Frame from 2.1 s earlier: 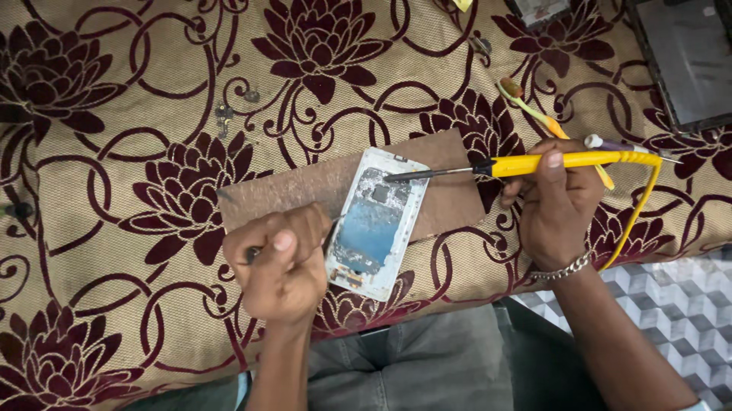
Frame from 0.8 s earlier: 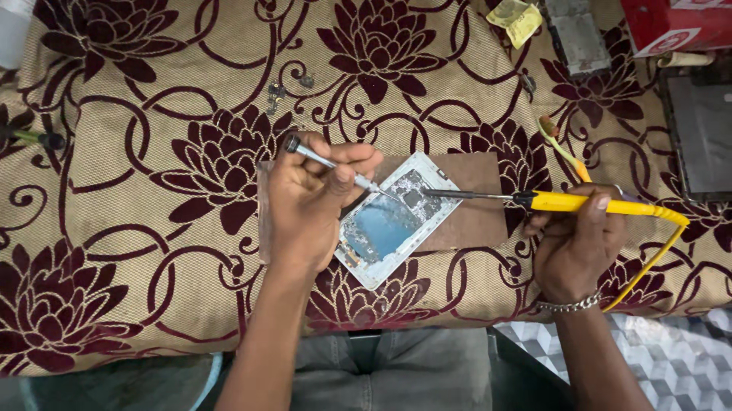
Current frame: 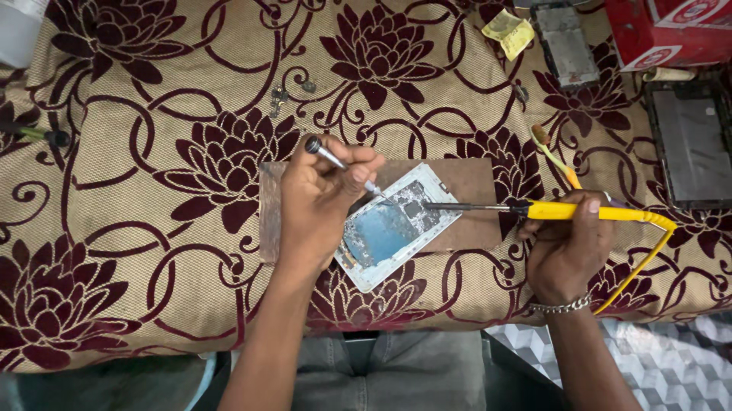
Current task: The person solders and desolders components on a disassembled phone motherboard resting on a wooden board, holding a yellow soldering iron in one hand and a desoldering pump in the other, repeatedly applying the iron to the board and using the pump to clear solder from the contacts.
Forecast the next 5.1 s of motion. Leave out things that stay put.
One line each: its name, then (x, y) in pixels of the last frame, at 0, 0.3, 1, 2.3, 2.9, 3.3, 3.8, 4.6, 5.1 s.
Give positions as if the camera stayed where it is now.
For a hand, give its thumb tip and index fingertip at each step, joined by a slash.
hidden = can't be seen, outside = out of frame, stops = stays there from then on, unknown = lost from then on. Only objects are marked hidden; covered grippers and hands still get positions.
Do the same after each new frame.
yellow soldering iron: (552, 211) (551, 211) (548, 209) (566, 199) (544, 193) (542, 189) stops
silver screwdriver-like tool with black cap: (344, 168) (344, 170) (340, 171) (354, 171) (367, 173) (375, 159) (368, 163) stops
left hand: (366, 163)/(352, 156) (354, 158)/(349, 145) (361, 168)/(344, 136) (374, 171)/(362, 141) (385, 175)/(378, 146) (392, 163)/(389, 136) (384, 164)/(382, 141) stops
right hand: (601, 201)/(568, 204) (598, 201)/(567, 204) (593, 202)/(564, 204) (617, 196)/(575, 196) (600, 192)/(567, 177) (593, 192)/(564, 178) (590, 190)/(561, 177) (589, 188)/(560, 180) (584, 186)/(558, 181)

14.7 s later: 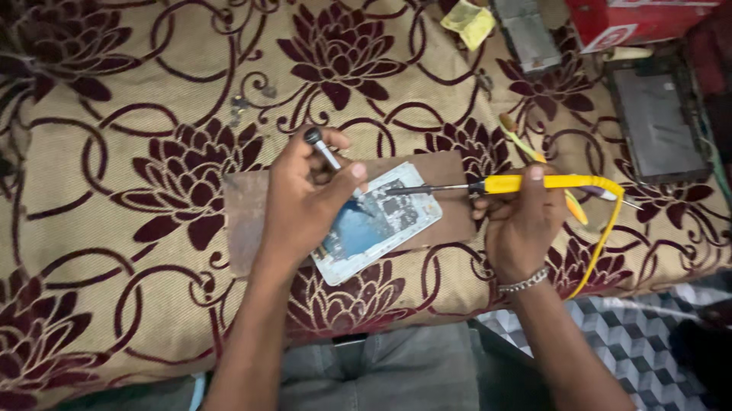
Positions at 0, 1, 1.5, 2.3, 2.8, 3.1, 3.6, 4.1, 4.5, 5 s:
silver screwdriver-like tool with black cap: (336, 167) (327, 160) (331, 163) (331, 162) (332, 161) (331, 161) (327, 162) (323, 156) stops
left hand: (360, 168)/(346, 144) (341, 154)/(331, 139) (344, 152)/(335, 136) (345, 150)/(336, 135) (343, 150)/(336, 137) (342, 148)/(337, 137) (337, 146)/(332, 131) (333, 142)/(322, 130) (336, 144)/(323, 137) (334, 143)/(325, 139)
right hand: (541, 169)/(524, 170) (518, 173)/(513, 172) (522, 174)/(521, 169) (529, 175)/(525, 167) (532, 176)/(525, 167) (533, 175)/(523, 168) (534, 178)/(526, 168) (546, 175)/(527, 170) stops

